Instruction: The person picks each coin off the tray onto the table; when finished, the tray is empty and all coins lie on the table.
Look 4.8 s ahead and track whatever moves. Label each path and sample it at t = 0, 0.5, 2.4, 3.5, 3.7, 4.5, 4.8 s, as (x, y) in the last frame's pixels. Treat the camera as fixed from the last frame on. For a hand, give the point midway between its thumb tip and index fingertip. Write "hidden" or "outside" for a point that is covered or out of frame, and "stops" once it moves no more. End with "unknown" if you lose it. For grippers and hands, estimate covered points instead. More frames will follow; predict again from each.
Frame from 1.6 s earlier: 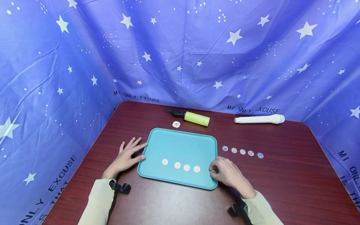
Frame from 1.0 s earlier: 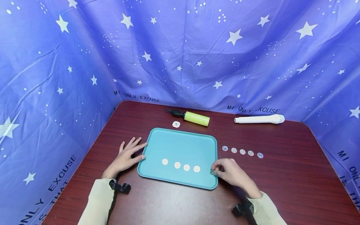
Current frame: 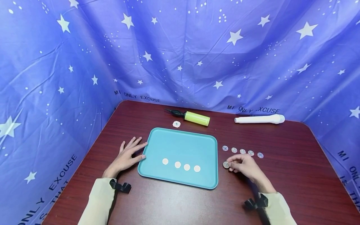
right hand: (230, 164) (230, 163) (223, 155) (198, 168) stops

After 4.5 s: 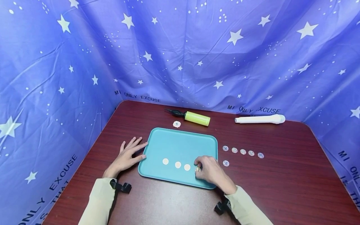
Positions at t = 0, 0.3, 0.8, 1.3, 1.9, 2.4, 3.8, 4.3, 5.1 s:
silver coin: (199, 169) (199, 169) (199, 169) (200, 171) (211, 166) (226, 163) (236, 165) (236, 165) hidden
right hand: (199, 170) (200, 169) (201, 170) (203, 170) (214, 165) (233, 162) (241, 164) (241, 163) (212, 158)

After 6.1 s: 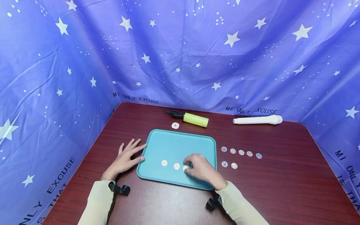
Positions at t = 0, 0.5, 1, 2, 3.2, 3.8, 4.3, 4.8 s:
right hand: (187, 167) (187, 170) (188, 171) (189, 172) stops

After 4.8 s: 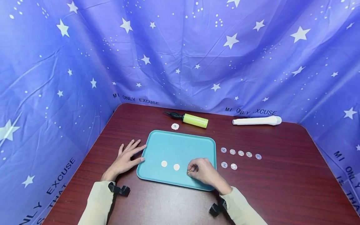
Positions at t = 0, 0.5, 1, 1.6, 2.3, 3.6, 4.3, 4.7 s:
silver coin: (190, 172) (195, 170) (207, 166) (227, 164) (245, 167) stops
right hand: (191, 174) (199, 170) (211, 166) (232, 164) (250, 168) (250, 168) (246, 164) (235, 161)

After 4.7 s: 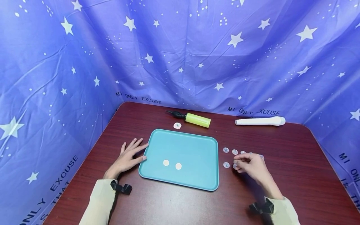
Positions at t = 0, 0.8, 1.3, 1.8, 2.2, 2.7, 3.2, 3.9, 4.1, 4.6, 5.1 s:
silver coin: (178, 166) (178, 166) (178, 166) (178, 166) (178, 166) (178, 166) (178, 166) (179, 166) (179, 166) (180, 167) (188, 165)
right hand: (238, 161) (201, 159) (183, 164) (179, 166) (179, 165) (179, 164) (179, 165) (179, 166) (179, 166) (182, 166) (191, 163)

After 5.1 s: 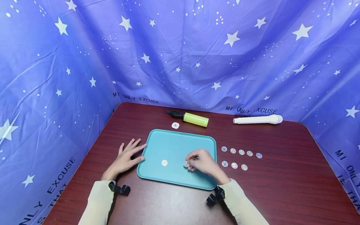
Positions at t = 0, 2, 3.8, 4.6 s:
silver coin: (187, 164) (254, 163) (254, 169) (254, 169)
right hand: (189, 162) (259, 163) (257, 162) (220, 151)

